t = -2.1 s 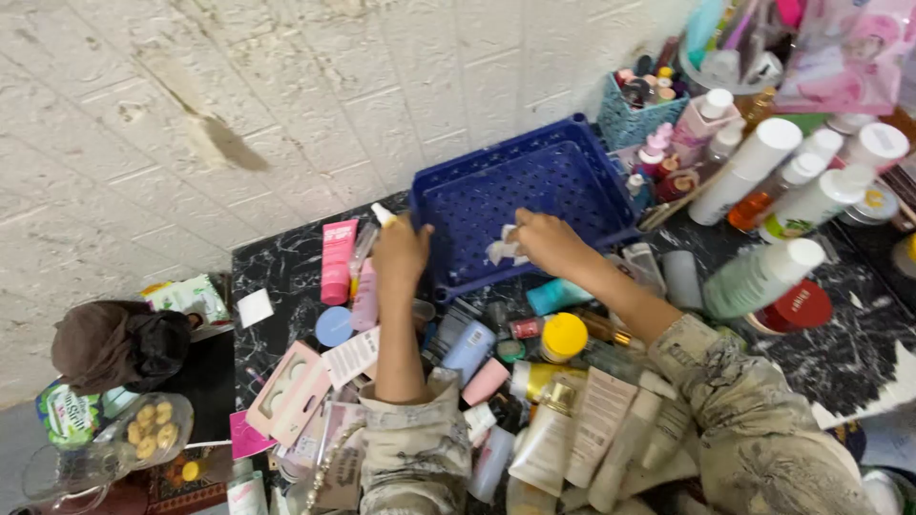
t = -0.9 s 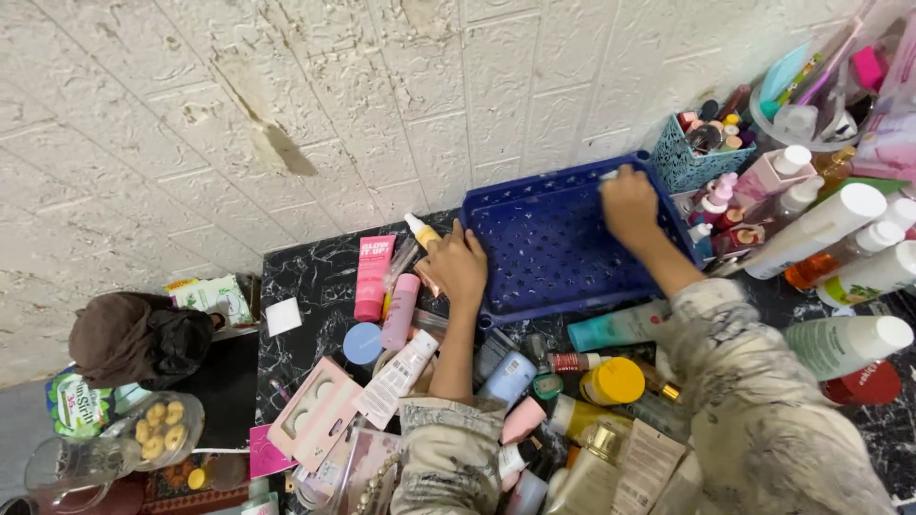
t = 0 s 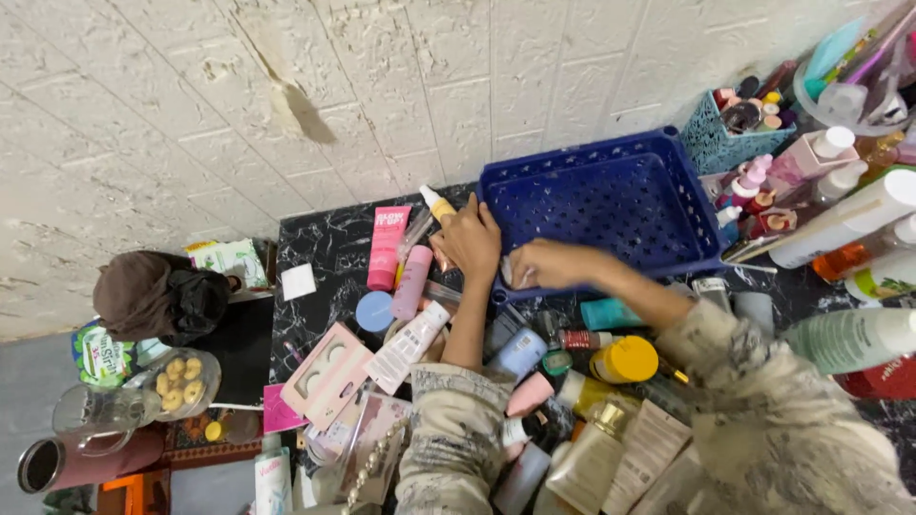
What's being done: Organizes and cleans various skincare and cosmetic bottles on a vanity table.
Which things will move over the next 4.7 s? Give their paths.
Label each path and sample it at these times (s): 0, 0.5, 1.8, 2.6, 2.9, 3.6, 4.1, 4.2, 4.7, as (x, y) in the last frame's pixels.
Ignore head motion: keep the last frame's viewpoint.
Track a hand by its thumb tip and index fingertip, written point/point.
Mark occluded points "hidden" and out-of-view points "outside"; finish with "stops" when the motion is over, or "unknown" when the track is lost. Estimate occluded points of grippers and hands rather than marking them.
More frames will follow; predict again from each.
crumpled white wet wipe: (511, 270) (480, 225) hidden (510, 286) (533, 286) (690, 246) hidden hidden hidden
left hand: (483, 205)/(474, 197) (479, 201)/(473, 217) (483, 222)/(475, 192) stops
right hand: (529, 283)/(517, 283) (488, 238)/(482, 237) (659, 141)/(663, 144) (523, 298)/(504, 285) (561, 296)/(539, 295) (692, 279)/(685, 263) (659, 186)/(657, 189) (646, 160)/(647, 163) (591, 165)/(591, 168)

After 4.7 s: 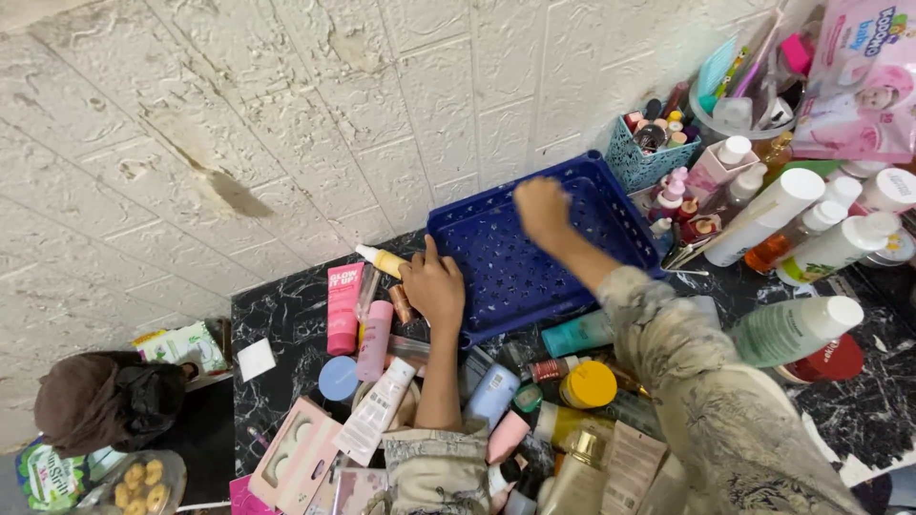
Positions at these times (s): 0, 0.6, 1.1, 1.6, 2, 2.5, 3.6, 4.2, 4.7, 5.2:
crumpled white wet wipe: hidden (519, 226) (522, 233) (526, 241) (530, 283) (453, 235) hidden (520, 179) (607, 149) (565, 168)
right hand: (533, 194)/(533, 196) (522, 219)/(518, 213) (588, 225)/(588, 226) (527, 240)/(527, 239) (547, 300)/(535, 299) (453, 233)/(445, 222) (609, 242)/(608, 239) (526, 186)/(516, 178) (604, 158)/(607, 160) (576, 158)/(577, 158)

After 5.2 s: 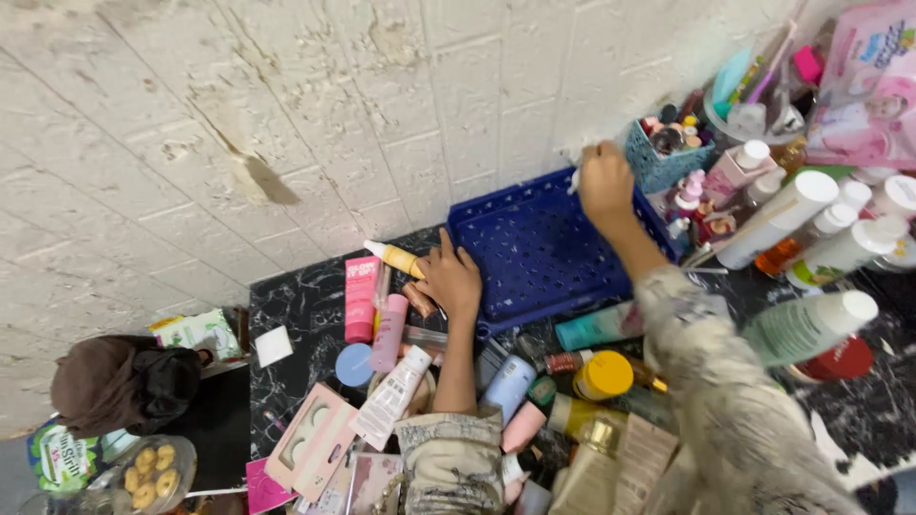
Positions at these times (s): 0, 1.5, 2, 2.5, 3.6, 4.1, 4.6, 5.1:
crumpled white wet wipe: (577, 175) (592, 207) (473, 213) (600, 165) (513, 292) (642, 238) (541, 215) (549, 228)
right hand: (589, 166)/(589, 166) (594, 235)/(594, 230) (464, 238)/(455, 230) (590, 190)/(592, 186) (530, 322)/(513, 316) (662, 243)/(659, 242) (532, 242)/(535, 240) (555, 204)/(558, 201)

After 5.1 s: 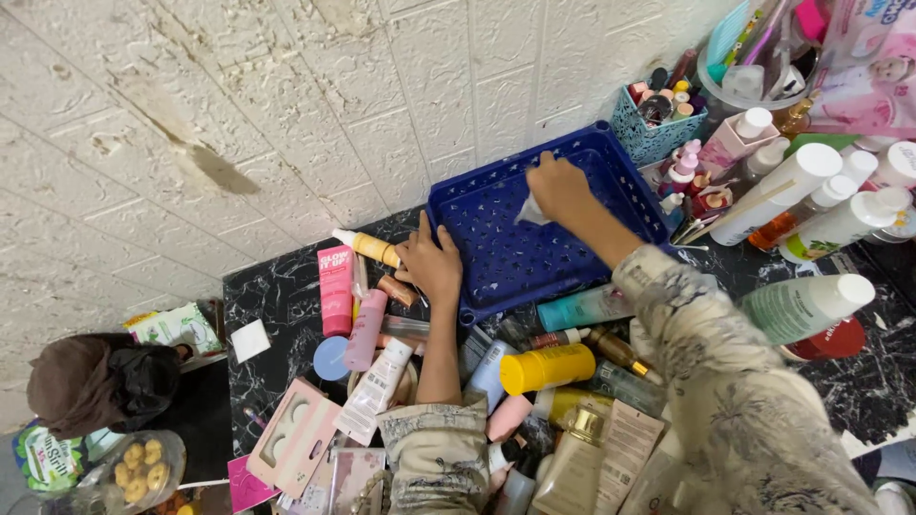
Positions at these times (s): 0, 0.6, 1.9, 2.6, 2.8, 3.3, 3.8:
crumpled white wet wipe: (532, 209) (455, 201) (540, 246) (666, 332) (656, 341) (656, 401) outside
yellow bottle with yellow cap: (547, 368) (547, 368) (547, 368) (562, 380) (561, 379) (497, 331) (488, 302)
left hand: (442, 229)/(422, 213) (439, 228)/(419, 212) (445, 212)/(427, 199) (546, 400)/(534, 341) (547, 397)/(538, 354) (458, 302)/(507, 304) (475, 294)/(462, 267)
right hand: (538, 183)/(542, 180) (458, 232)/(447, 225) (537, 235)/(537, 228) (664, 291)/(657, 278) (661, 291)/(648, 281) (663, 350)/(650, 328) outside

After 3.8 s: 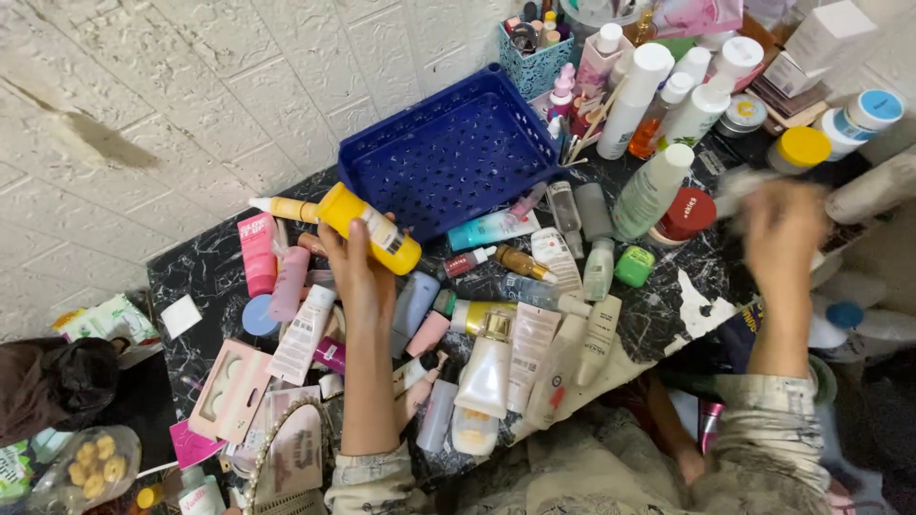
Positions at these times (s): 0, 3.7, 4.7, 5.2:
crumpled white wet wipe: (741, 192) (763, 196) (763, 196) (786, 188)
yellow bottle with yellow cap: (368, 229) (434, 244) stops
small clear bottle with white cap: hidden (334, 323) (340, 301) (342, 305)
left hand: (353, 222)/(341, 202) (376, 318)/(348, 305) (384, 300)/(342, 279) (379, 301)/(341, 283)
right hand: (757, 205)/(769, 205) (897, 113)/(876, 95) (843, 197)/(839, 185) (798, 153)/(812, 155)

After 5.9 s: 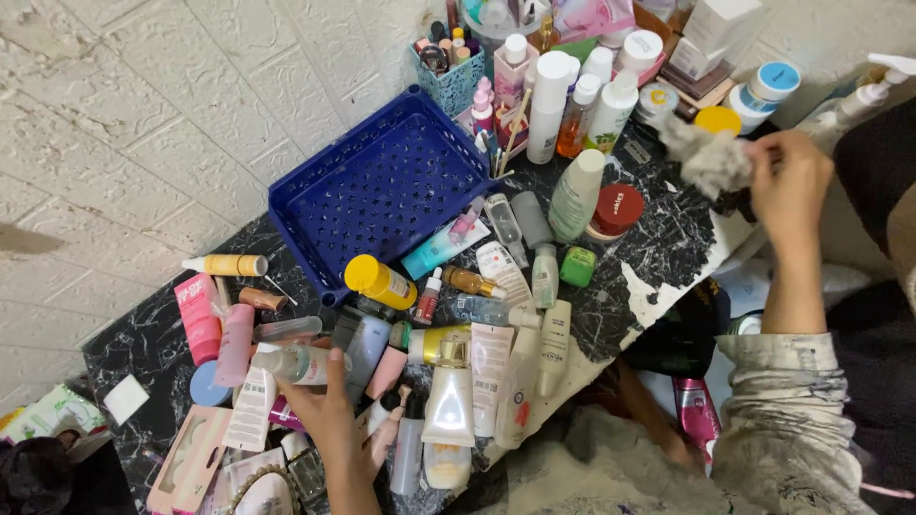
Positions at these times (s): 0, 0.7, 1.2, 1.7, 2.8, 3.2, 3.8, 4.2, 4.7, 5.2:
crumpled white wet wipe: (707, 154) (675, 182) (772, 248) hidden hidden hidden hidden hidden hidden hidden
small clear bottle with white cap: (296, 363) (297, 363) (298, 365) (299, 311) stops
pink baby wipes pack: (594, 19) (594, 19) (594, 19) (594, 19) (594, 19) outside (357, 81) (276, 186) (292, 184) (312, 186)
left hand: (337, 354)/(287, 344) (340, 352)/(291, 339) (343, 354)/(281, 344) (401, 373)/(394, 327) unknown
right hand: (752, 158)/(754, 160) (666, 212)/(676, 200) (752, 230)/(749, 234) (498, 352)/(488, 341) (516, 197)/(495, 145) outside (470, 104)/(442, 74) (388, 216)/(354, 195) (365, 234)/(335, 198) (366, 236)/(363, 197)

